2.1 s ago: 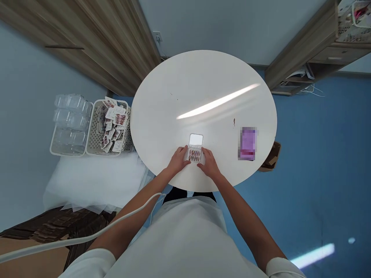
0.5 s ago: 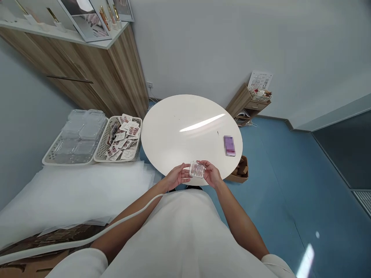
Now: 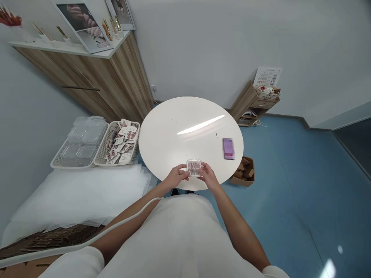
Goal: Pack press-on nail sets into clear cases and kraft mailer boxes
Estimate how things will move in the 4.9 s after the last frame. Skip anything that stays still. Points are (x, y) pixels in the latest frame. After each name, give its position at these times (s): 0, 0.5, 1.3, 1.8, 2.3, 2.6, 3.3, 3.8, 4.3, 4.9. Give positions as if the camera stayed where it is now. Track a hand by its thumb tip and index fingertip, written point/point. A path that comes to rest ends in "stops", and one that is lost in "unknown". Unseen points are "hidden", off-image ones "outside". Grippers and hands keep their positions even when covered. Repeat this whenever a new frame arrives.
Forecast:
clear plastic case of press-on nails: (194, 168) (202, 164) (192, 163) (159, 153) (154, 155) (153, 153) (151, 149) stops
left hand: (190, 173)/(189, 168) (200, 169)/(197, 164) (190, 169)/(189, 155) (157, 160)/(153, 150) (152, 161)/(149, 153) (151, 159)/(149, 154) (149, 159)/(144, 153) (145, 181)/(142, 177) (117, 209)/(111, 204) (107, 196)/(88, 197)
right hand: (200, 169)/(199, 163) (208, 169)/(209, 162) (197, 173)/(194, 156) (162, 160)/(165, 147) (156, 161)/(161, 151) (154, 157)/(160, 152) (155, 157)/(161, 152) (166, 173)/(166, 168) (133, 191)/(131, 188) (99, 189)/(100, 180)

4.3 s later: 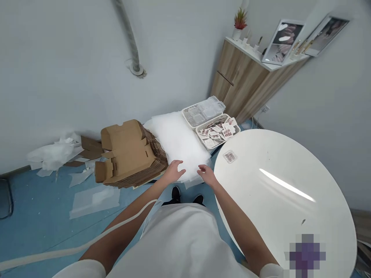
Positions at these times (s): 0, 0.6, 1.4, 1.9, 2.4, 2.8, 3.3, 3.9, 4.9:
white foam wrapping sheet: (179, 143) (179, 143) (177, 141) (187, 148) (228, 171) (253, 202) (256, 207) stops
left hand: (185, 170)/(184, 163) (184, 155)/(178, 143) (182, 154)/(176, 146) (185, 162)/(182, 154) (212, 175)/(210, 164) (235, 196)/(235, 185) (239, 199)/(238, 186) (240, 211)/(246, 199) (248, 200)/(254, 189)
right hand: (198, 171)/(198, 167) (185, 146)/(189, 142) (188, 138)/(184, 136) (201, 146)/(196, 141) (243, 186)/(245, 176) (271, 226)/(282, 218) (267, 224)/(279, 220) (253, 222)/(262, 212) (257, 213)/(270, 208)

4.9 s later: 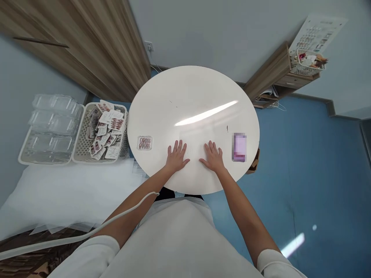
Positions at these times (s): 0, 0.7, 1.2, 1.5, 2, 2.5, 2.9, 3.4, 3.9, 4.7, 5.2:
clear plastic case of press-on nails: (144, 143) (144, 143) (150, 145) (175, 153) (197, 169) (197, 171) (196, 169) (196, 170) (193, 174) stops
white foam wrapping sheet: (194, 151) (194, 151) (194, 151) (194, 151) (194, 151) (194, 151) (195, 157) (195, 158) (194, 160) stops
left hand: (189, 159)/(186, 145) (139, 148)/(137, 142) (145, 151)/(145, 145) (168, 160)/(169, 153) (191, 175)/(192, 168) (192, 180)/(195, 168) (190, 180)/(196, 170) (188, 180)/(195, 171) (185, 181)/(193, 174) stops
right hand: (200, 159)/(205, 145) (155, 155)/(155, 143) (160, 159)/(158, 146) (184, 167)/(182, 154) (207, 181)/(202, 169) (208, 180)/(211, 167) (201, 176)/(204, 169) (197, 174)/(201, 171) (198, 176)/(200, 172) (196, 191)/(202, 175) (201, 183)/(199, 175)

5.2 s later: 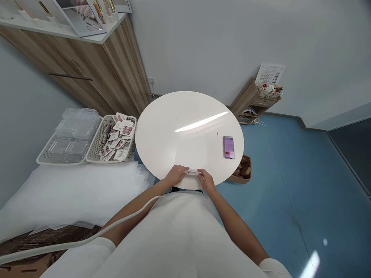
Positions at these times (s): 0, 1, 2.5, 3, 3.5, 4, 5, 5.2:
left hand: (185, 174)/(190, 170) (184, 163)/(184, 161) (185, 180)/(188, 174) (186, 164)/(186, 166) (180, 160)/(179, 160) (181, 161)/(182, 154) (190, 182)/(197, 167) (189, 180)/(194, 166)
right hand: (199, 176)/(197, 170) (198, 160)/(196, 160) (193, 180)/(193, 175) (194, 165)/(193, 166) (198, 161)/(196, 159) (208, 167)/(211, 161) (200, 163)/(203, 161) (202, 165)/(203, 166)

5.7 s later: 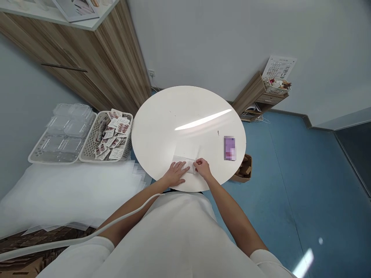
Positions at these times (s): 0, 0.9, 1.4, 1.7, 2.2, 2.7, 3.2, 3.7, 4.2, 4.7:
white foam wrapping sheet: (187, 162) (183, 162) (179, 163) (179, 163) (182, 162) (187, 159) (187, 159) (187, 159) (186, 165) (186, 168)
left hand: (184, 181)/(190, 168) (183, 183)/(185, 174) unknown
right hand: (195, 163)/(196, 164) (192, 174)/(192, 160) (188, 175)/(187, 161) (188, 175)/(188, 161) (188, 175)/(188, 161) (187, 174)/(188, 162) (190, 164)/(192, 162) (191, 170)/(187, 162) (187, 181)/(185, 168) (191, 169)/(189, 172)

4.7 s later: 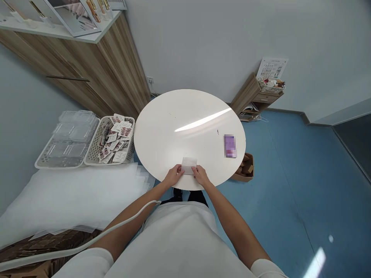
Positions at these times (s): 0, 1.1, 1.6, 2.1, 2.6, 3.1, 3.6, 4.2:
white foam wrapping sheet: (188, 166) (188, 165) (185, 162) (153, 151) (147, 145) stops
left hand: (184, 171)/(184, 168) (182, 171)/(177, 169) (183, 171)/(179, 164) (150, 163)/(147, 155) (145, 158)/(142, 147) (147, 161)/(141, 151) (160, 175)/(159, 170) (154, 205)/(153, 198)
right hand: (193, 167)/(191, 170) (198, 173)/(198, 166) (188, 170)/(189, 161) (155, 156)/(159, 147) (146, 150)/(149, 142) (152, 156)/(158, 147) (173, 169)/(173, 165) (166, 189)/(165, 187)

